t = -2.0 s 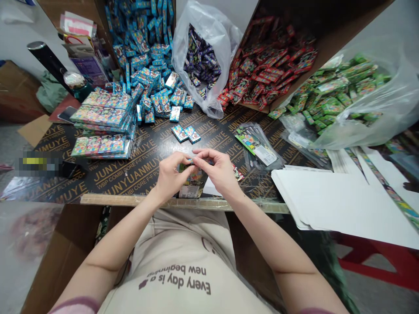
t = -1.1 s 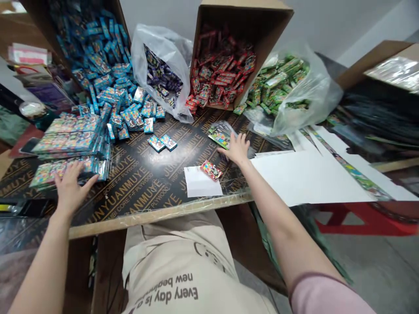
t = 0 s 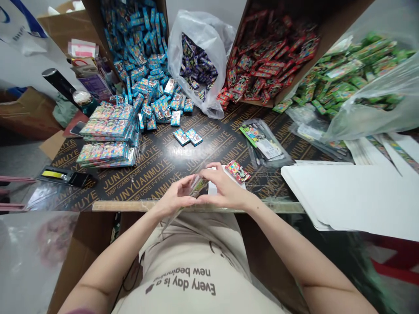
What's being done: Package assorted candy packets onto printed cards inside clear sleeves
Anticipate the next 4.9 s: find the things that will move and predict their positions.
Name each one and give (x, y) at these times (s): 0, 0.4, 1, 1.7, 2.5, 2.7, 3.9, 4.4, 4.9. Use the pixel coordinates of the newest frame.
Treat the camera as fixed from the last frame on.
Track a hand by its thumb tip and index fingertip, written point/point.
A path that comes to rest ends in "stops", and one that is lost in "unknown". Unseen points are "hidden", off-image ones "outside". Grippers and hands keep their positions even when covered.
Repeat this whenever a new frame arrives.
clear sleeve with printed card: (198, 186) (186, 196) (198, 166) (197, 178) (203, 181) (204, 182) (157, 180) (153, 180) (162, 177)
blue candy packet: (194, 137) (194, 137) (194, 137) (194, 137) (194, 137) (194, 137) (201, 159) (196, 158) (192, 174)
left hand: (198, 201)/(205, 179) (188, 180)/(189, 188) (194, 185)/(189, 184) (186, 163)/(193, 158) (200, 170)/(201, 172) (196, 175)/(202, 175) (180, 194)/(188, 176) (177, 183)/(177, 168) (183, 185)/(181, 154)
right hand: (194, 203)/(195, 188) (196, 177)/(198, 158) (201, 177)/(201, 164) (207, 157)/(204, 160) (210, 166)/(208, 166) (216, 175)/(212, 165) (198, 146)/(201, 145) (195, 171)/(195, 146) (194, 185)/(186, 164)

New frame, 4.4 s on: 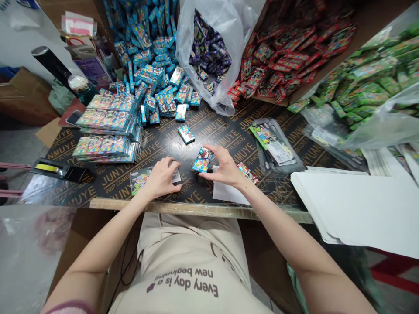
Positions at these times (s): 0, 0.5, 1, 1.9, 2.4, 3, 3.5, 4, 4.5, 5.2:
clear sleeve with printed card: (155, 181) (164, 179) (168, 176) (175, 171) (176, 170) (172, 174) (169, 176) (169, 176) (174, 173) (179, 168)
blue candy packet: (202, 160) (197, 177) (192, 172) hidden hidden hidden hidden hidden hidden hidden
purple candy packet: hidden hidden hidden hidden (214, 106) (207, 137) (205, 159) (199, 172) (213, 166) hidden
left hand: (179, 184)/(180, 168) (186, 188)/(186, 155) (189, 187)/(184, 151) (201, 174)/(200, 155) (200, 173)/(200, 155) (198, 178)/(199, 159) (200, 155)/(198, 145) (199, 168)/(196, 175) (188, 184)/(184, 156) (186, 180)/(183, 147)
right hand: (200, 173)/(201, 146) (198, 189)/(191, 166) (194, 190)/(198, 156) (204, 88)/(210, 84) (210, 112)/(211, 105) (202, 146)/(204, 127) (202, 172)/(201, 147) (212, 186)/(212, 151) (211, 176)/(215, 153) (207, 175)/(208, 149)

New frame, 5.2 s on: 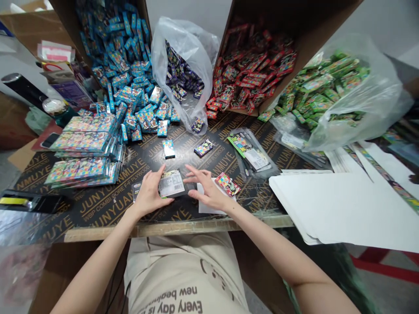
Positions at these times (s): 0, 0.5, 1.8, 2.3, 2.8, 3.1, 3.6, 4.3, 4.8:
clear sleeve with printed card: (161, 186) (162, 187) (151, 201) (151, 201) (151, 201) (159, 198) (162, 196) (160, 187) (165, 185)
red candy packet: hidden hidden (177, 191) (195, 189) (191, 199) (198, 185) (190, 189) hidden hidden
bunch of red candy packets: hidden (211, 105) (217, 143) stops
left hand: (170, 196)/(164, 163) (173, 195)/(172, 169) (181, 195)/(175, 194) (179, 192)/(186, 194) (184, 198)/(178, 189) (168, 206)/(166, 175) (170, 207)/(166, 173) (170, 196)/(172, 172) (175, 194)/(172, 171)
right hand: (188, 190)/(187, 164) (204, 123)/(206, 98) (180, 213)/(182, 175) (200, 212)/(203, 171) (190, 212)/(194, 184) (195, 198)/(202, 173) (193, 196)/(202, 166) (206, 163)/(213, 149) (256, 117)/(278, 112)

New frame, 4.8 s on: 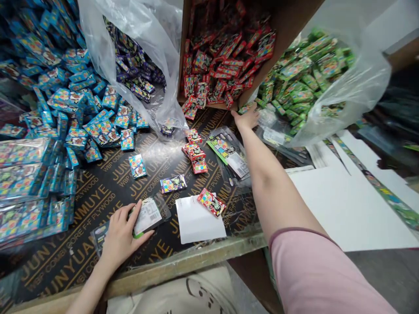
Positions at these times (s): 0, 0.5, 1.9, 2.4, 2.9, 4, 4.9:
clear sleeve with printed card: (132, 223) (130, 224) (126, 244) (119, 263) outside outside outside
green candy packet: (247, 108) (239, 122) (158, 280) (132, 275) hidden hidden hidden
left hand: (149, 227)/(141, 200) (149, 227)/(141, 202) (141, 242)/(133, 206) (143, 255)/(116, 217) (108, 259)/(127, 242) (126, 252)/(124, 253) (128, 264)/(140, 258)
right hand: (233, 113)/(256, 105) (234, 131)/(250, 117) (165, 258)/(167, 215) (153, 280)/(169, 208) (134, 251)/(152, 211) (137, 253)/(148, 237) (179, 202)/(177, 206)

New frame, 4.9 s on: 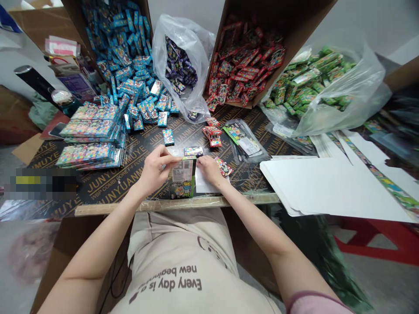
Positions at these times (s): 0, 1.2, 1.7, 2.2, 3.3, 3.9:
clear sleeve with printed card: (183, 178) (179, 179) (147, 168) (172, 172) (164, 178) (180, 175)
left hand: (176, 161)/(183, 161) (178, 161)/(182, 159) (127, 169)/(121, 158) (161, 174)/(153, 157) (161, 166)/(166, 164) (180, 164)/(185, 164)
right hand: (199, 164)/(197, 167) (177, 154)/(177, 144) (179, 175)/(184, 159) (182, 173)/(181, 163) (205, 166)/(208, 167) (206, 166)/(205, 168)

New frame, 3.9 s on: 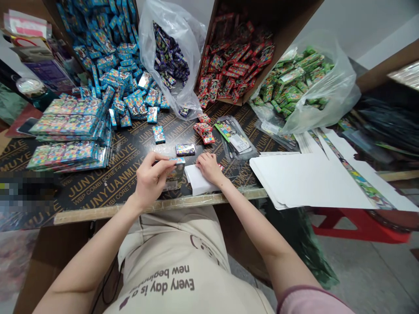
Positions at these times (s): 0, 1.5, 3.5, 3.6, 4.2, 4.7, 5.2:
clear sleeve with printed card: (172, 178) (159, 184) (57, 150) stops
clear sleeve with printed card: (232, 135) (232, 135) (231, 132) (230, 137) (156, 176) (170, 188) (163, 189)
left hand: (172, 165)/(176, 164) (159, 170)/(162, 172) (166, 194)/(171, 185) (168, 194)/(172, 186) (164, 173)/(172, 165) (175, 207)/(181, 180) (166, 182)/(163, 195)
right hand: (197, 163)/(196, 165) (163, 171)/(173, 168) (225, 141)/(236, 136) (226, 146)/(234, 144) (166, 183)/(159, 175) (174, 199)/(170, 188) (171, 177)/(171, 175)

